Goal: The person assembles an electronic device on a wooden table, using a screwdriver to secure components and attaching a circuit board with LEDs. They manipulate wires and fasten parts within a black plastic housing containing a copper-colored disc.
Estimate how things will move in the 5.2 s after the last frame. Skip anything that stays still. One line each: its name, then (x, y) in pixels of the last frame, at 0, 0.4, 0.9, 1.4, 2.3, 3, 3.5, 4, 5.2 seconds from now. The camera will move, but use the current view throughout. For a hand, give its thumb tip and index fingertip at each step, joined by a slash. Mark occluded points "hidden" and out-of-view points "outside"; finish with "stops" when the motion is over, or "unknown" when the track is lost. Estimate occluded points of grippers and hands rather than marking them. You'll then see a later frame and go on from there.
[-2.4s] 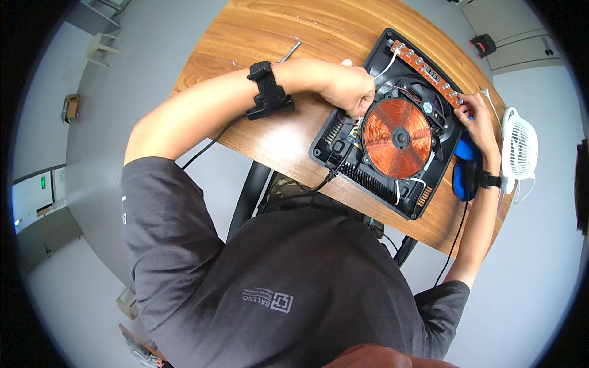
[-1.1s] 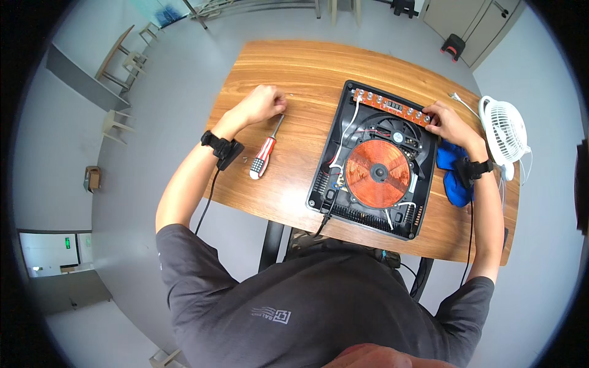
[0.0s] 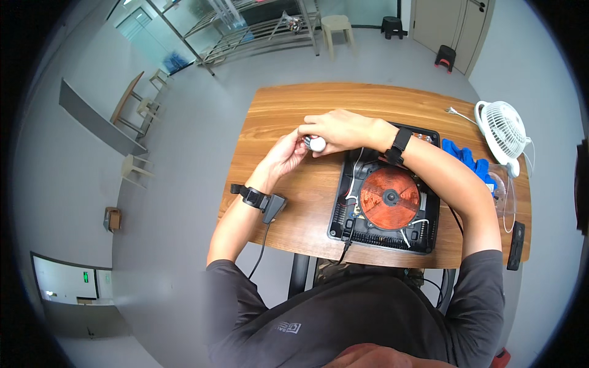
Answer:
red and white screwdriver: (314, 144) (367, 87) (438, 88) (454, 95) (450, 100) (436, 105) stops
left hand: (301, 125)/(309, 134) (300, 137)/(298, 135) (301, 133)/(304, 130) (302, 131)/(301, 130) (407, 135)/(406, 130) (415, 134)/(416, 127) (416, 135)/(416, 126) (417, 137)/(416, 130) (423, 130)/(422, 128)
right hand: (315, 154)/(306, 138) (362, 99)/(370, 90) (432, 93)/(442, 90) (446, 100)/(455, 94) (445, 97)/(451, 98) (430, 107)/(439, 106) (433, 103)/(443, 103) (434, 103)/(442, 103) (432, 101)/(437, 100)

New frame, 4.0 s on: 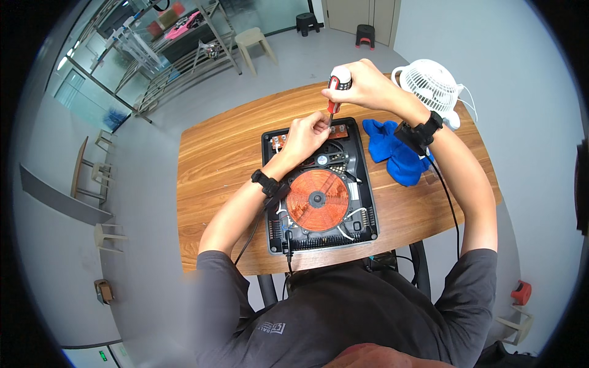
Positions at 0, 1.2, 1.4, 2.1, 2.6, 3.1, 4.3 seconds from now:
left hand: (330, 130)/(327, 124) (338, 120)/(338, 118) (336, 120)/(336, 118) (338, 121)/(337, 118) (348, 111)/(339, 102) (350, 107)/(343, 102) (349, 104)/(341, 99)
right hand: (323, 95)/(336, 91) (329, 92)/(338, 87) (328, 93)/(338, 88) (328, 94)/(336, 90) (327, 95)/(335, 91) (337, 90)/(344, 79) (335, 90)/(345, 82)

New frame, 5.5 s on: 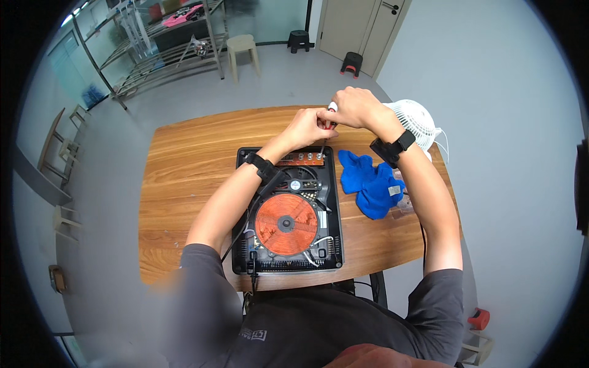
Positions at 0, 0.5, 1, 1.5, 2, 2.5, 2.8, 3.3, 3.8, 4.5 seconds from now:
red and white screwdriver: (329, 121) (328, 126) (326, 128) (332, 129) (328, 126) (320, 125) (320, 130) (317, 129) stops
left hand: (335, 135)/(335, 127) (333, 136)/(332, 129) (330, 139)/(331, 131) (331, 141)/(333, 132) (332, 137)/(329, 128) (326, 135)/(323, 131) (307, 134)/(305, 128) (183, 178)/(182, 175) (186, 178)/(185, 172) (191, 162)/(188, 162)
right hand: (320, 115)/(344, 112) (323, 117)/(336, 111) (320, 120)/(336, 114) (324, 121)/(341, 110) (323, 122)/(338, 113) (313, 119)/(330, 116) (311, 123)/(325, 114) (312, 123)/(321, 113) (311, 126)/(320, 116) (307, 126)/(316, 117)

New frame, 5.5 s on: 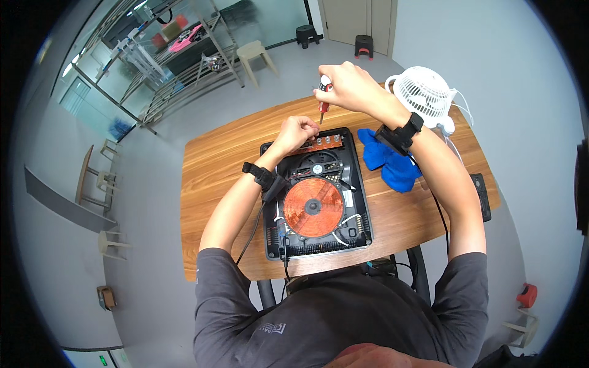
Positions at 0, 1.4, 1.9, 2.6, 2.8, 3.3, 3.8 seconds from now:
red and white screwdriver: (324, 98) (322, 101) (322, 100) (325, 100) (324, 102) (324, 103) (338, 111)
left hand: (315, 130)/(317, 130) (312, 126)/(318, 125) (313, 125)/(318, 125) (309, 132)/(311, 128) (316, 133)/(314, 127) (319, 132)/(314, 130) (337, 142)/(332, 140)
right hand: (316, 92)/(329, 83) (313, 96)/(327, 85) (314, 95)/(327, 85) (315, 96)/(330, 86) (315, 97)/(328, 87) (316, 99)/(328, 89) (331, 107)/(342, 97)

